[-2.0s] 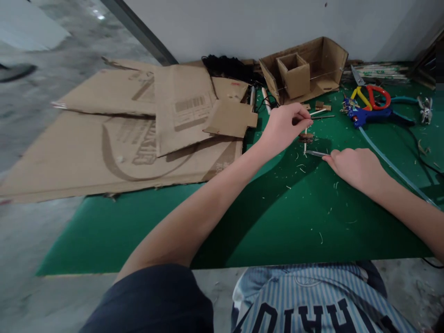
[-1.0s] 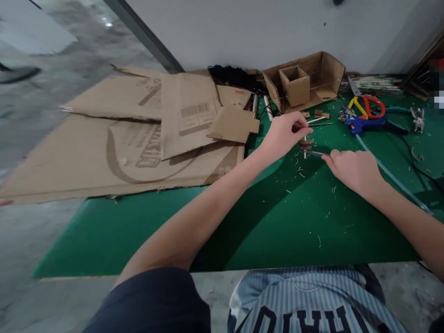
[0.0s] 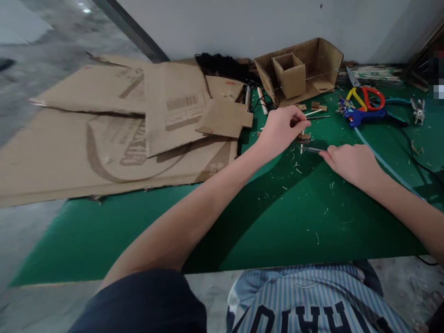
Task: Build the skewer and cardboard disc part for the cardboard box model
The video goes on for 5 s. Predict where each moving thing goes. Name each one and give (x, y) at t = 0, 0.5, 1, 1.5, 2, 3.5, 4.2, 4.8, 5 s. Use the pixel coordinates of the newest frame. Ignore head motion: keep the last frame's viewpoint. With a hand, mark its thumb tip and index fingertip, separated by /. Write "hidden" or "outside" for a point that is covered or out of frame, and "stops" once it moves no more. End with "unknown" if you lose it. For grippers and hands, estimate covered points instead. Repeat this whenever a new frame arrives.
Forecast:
left hand: (307, 123)/(305, 127) (307, 124)/(302, 127) (307, 123)/(303, 127) (305, 124)/(301, 127) (306, 123)/(301, 126) (303, 131)/(295, 129) (306, 122)/(294, 125) (306, 125)/(301, 125) (306, 125)/(299, 126)
right hand: (323, 154)/(336, 158) (326, 150)/(339, 156) (327, 149)/(339, 156) (325, 158)/(340, 162) (323, 154)/(338, 160) (309, 151)/(331, 163) (314, 144)/(335, 153) stops

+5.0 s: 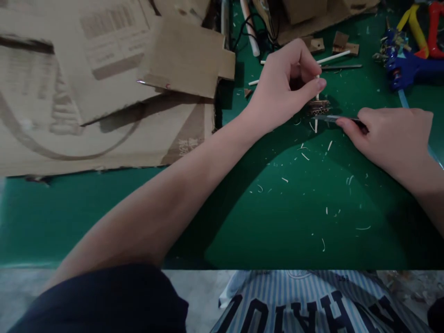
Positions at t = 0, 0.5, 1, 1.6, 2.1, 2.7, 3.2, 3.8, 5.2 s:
wooden skewer with cardboard discs: (318, 107) (316, 109) (316, 108) (317, 107) (318, 109) (315, 103) (316, 106) (315, 105) (313, 96)
slim craft knife: (343, 120) (342, 126) (344, 130) (344, 132) (340, 123) (342, 143) (339, 120) (339, 138) (338, 116)
left hand: (325, 84)/(315, 85) (322, 86)/(313, 86) (324, 85)/(316, 84) (324, 86)/(316, 85) (324, 87)/(318, 85) (321, 83)/(316, 79) (321, 85)/(316, 82) (322, 81)/(315, 78) (320, 70)/(319, 73)
right hand: (338, 118)/(359, 133) (339, 122)/(360, 137) (339, 127)/(365, 140) (340, 132)/(361, 147) (335, 124)/(358, 136) (341, 144)/(365, 158) (335, 121)/(357, 134) (337, 137)/(362, 151) (335, 118)/(360, 132)

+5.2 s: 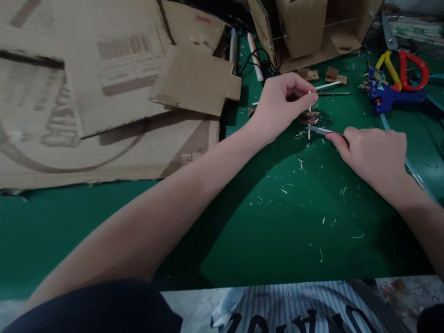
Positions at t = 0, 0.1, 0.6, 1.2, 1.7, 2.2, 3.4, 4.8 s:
slim craft knife: (331, 133) (331, 133) (330, 144) (332, 144) (334, 149) (333, 146) (335, 139) (335, 146)
right hand: (329, 136)/(351, 147) (330, 133)/(350, 145) (327, 143)/(347, 156) (331, 145)/(352, 157) (333, 149)/(353, 162) (331, 146)/(351, 160) (333, 141)/(353, 155) (335, 149)/(353, 162)

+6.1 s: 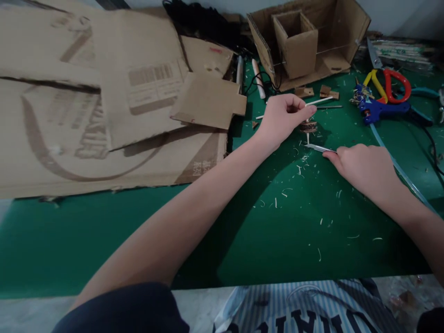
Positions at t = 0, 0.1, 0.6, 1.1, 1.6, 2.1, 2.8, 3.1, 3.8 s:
slim craft knife: (330, 151) (330, 149) (331, 144) (330, 139) (329, 140) (331, 139) (332, 151) (331, 140) (331, 140)
right hand: (328, 152)/(345, 164) (328, 149)/(346, 159) (330, 146)/(347, 156) (330, 143)/(347, 152) (329, 142)/(346, 151) (330, 143)/(347, 152) (332, 155)/(349, 165) (331, 144)/(347, 153) (330, 143)/(345, 152)

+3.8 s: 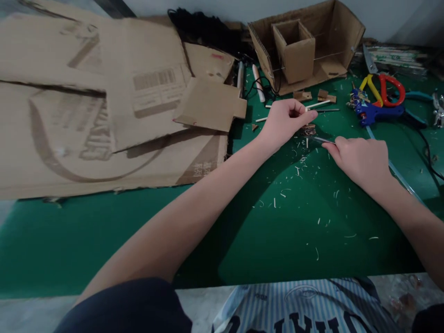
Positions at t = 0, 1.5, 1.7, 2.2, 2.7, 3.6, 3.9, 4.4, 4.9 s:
slim craft knife: (329, 142) (329, 142) (328, 145) (329, 145) (328, 148) (328, 143) (331, 155) (334, 152) (333, 145)
left hand: (315, 115)/(303, 121) (315, 114)/(306, 121) (315, 114)/(305, 121) (313, 114)/(305, 121) (315, 114)/(304, 120) (316, 114)/(306, 120) (315, 113)/(304, 120) (315, 116)/(301, 116) (315, 109)/(308, 113)
right hand: (327, 145)/(343, 153) (327, 145)/(345, 154) (325, 147)/(341, 155) (326, 148)/(341, 156) (328, 152)/(342, 160) (328, 146)/(344, 155) (332, 159)/(348, 167) (334, 154)/(349, 163) (332, 147)/(346, 156)

